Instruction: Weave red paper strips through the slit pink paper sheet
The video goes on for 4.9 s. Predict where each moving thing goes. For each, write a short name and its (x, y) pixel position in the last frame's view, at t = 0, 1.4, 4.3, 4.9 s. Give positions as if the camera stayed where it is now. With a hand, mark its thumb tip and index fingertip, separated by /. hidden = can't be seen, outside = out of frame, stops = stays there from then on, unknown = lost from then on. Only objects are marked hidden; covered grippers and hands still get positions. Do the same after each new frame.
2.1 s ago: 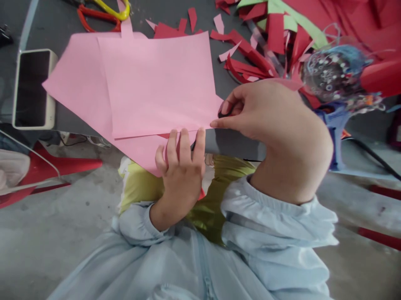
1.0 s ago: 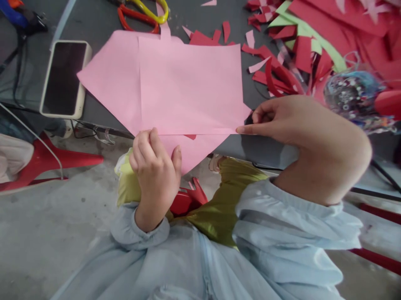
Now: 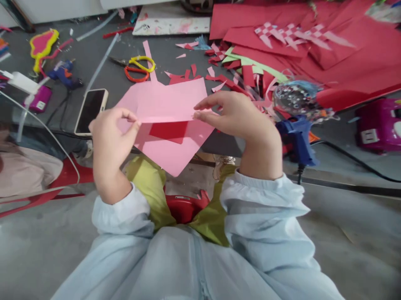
pink paper sheet with a folded edge: (170, 104) (182, 99) (186, 95) (179, 93)
left hand: (138, 123)/(137, 122) (184, 64)/(178, 72) (156, 66)/(154, 72) (141, 70)/(140, 73)
right hand: (196, 115)/(196, 114) (195, 100)/(203, 106) (219, 99)/(219, 97) (226, 91)/(221, 92)

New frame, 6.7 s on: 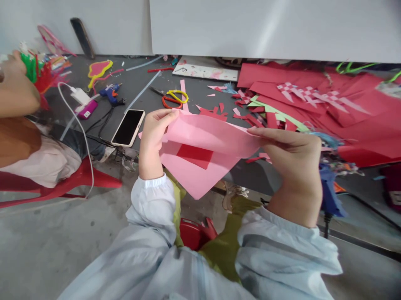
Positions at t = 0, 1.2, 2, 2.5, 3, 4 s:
pink paper sheet with a folded edge: (210, 136) (206, 150) (202, 148) stops
left hand: (180, 110)/(178, 115) (205, 128)/(199, 132) (210, 130)/(196, 131) (212, 141)/(205, 134) (212, 145)/(207, 136) (210, 139)/(208, 134)
right hand: (259, 141)/(250, 131) (208, 146)/(207, 146) (208, 144)/(208, 148) (209, 145)/(208, 145) stops

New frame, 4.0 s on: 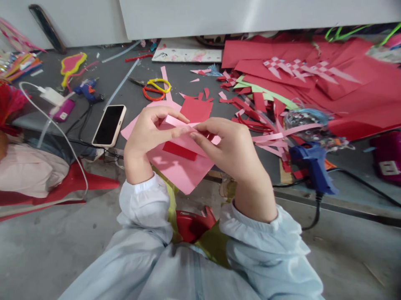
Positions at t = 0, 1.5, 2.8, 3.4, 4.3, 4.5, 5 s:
pink paper sheet with a folded edge: (185, 138) (190, 133) (198, 123) (194, 121) stops
left hand: (191, 132)/(188, 126) (192, 128)/(188, 130) (177, 119)/(177, 125) (169, 110)/(165, 117) (168, 113)/(163, 119) (173, 115)/(166, 119) (174, 117)/(167, 120)
right hand: (192, 135)/(190, 135) (195, 131)/(192, 136) (226, 131)/(226, 137) (234, 129)/(234, 134) (239, 126)/(238, 131) (226, 128)/(224, 131) (228, 131)/(227, 136)

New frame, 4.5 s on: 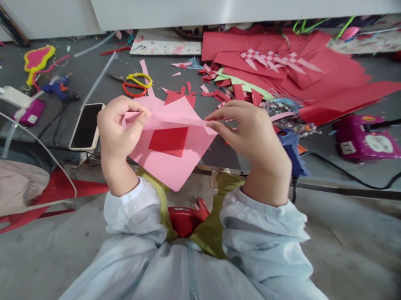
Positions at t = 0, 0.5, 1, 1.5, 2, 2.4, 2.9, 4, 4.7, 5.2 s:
pink paper sheet with a folded edge: (175, 117) (176, 118) (176, 118) (175, 118) (173, 120) (174, 122) (176, 122) (172, 112) (187, 127) (184, 137)
left hand: (153, 113)/(147, 118) (154, 115)/(148, 119) (148, 112)/(141, 118) (149, 113)/(142, 117) (140, 110)/(128, 112) (137, 111)/(125, 112) (136, 112)/(128, 107) (120, 101)/(116, 99) (176, 160)/(185, 145) (188, 107)/(193, 91)
right hand: (208, 123)/(207, 126) (210, 126)/(210, 131) (217, 122)/(216, 127) (218, 118)/(220, 122) (222, 116)/(219, 112) (217, 106)/(214, 106) (222, 107)/(224, 114) (233, 99)/(233, 114) (216, 102)/(224, 110) (203, 123)/(207, 118)

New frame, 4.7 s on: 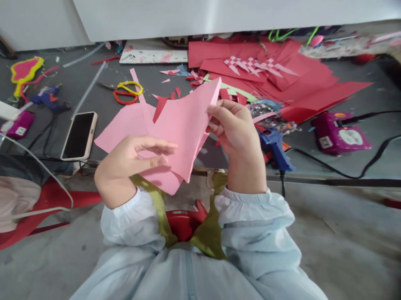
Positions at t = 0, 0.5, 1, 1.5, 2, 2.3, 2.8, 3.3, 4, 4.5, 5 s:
pink paper sheet with a folded edge: (179, 132) (176, 142) (175, 141) (162, 133) (154, 130) (171, 146) (180, 149) (182, 150) (181, 151) stops
left hand: (169, 165)/(178, 150) (178, 114)/(181, 99) (193, 99)/(181, 103) (161, 77)/(146, 84) (138, 71)/(127, 85) (180, 107)/(173, 109) (203, 123)/(194, 127) (198, 122)/(196, 121) (200, 118)/(192, 119) (199, 119)/(190, 119) (196, 117)/(190, 118)
right hand: (204, 108)/(212, 115) (194, 128)/(197, 123) (190, 128)/(191, 120) (188, 141)/(189, 134) (193, 155)/(190, 144) (188, 142)/(188, 137) (196, 121)/(198, 122) (197, 120)/(197, 121) (196, 120)/(198, 120) stops

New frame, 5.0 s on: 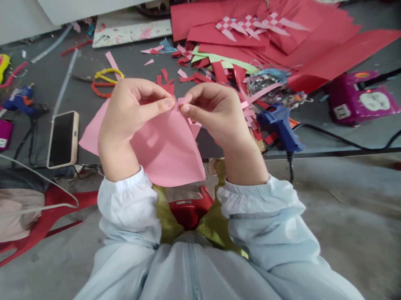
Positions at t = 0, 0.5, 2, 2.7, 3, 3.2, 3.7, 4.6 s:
pink paper sheet with a folded edge: (167, 145) (167, 145) (164, 142) (161, 141) (161, 141) (162, 140) (161, 141) (158, 141)
left hand: (182, 104)/(175, 106) (181, 102)/(172, 103) (171, 97)/(162, 100) (167, 96)/(158, 99) (165, 97)/(156, 97) (162, 96)/(155, 98) (159, 94)/(154, 96) (158, 92)/(151, 95)
right hand: (178, 109)/(183, 108) (176, 113)/(180, 112) (173, 115)/(179, 115) (172, 120)/(179, 116) (172, 118)/(180, 115) (173, 117)/(180, 115) (171, 122)/(179, 119) (172, 126)/(180, 121)

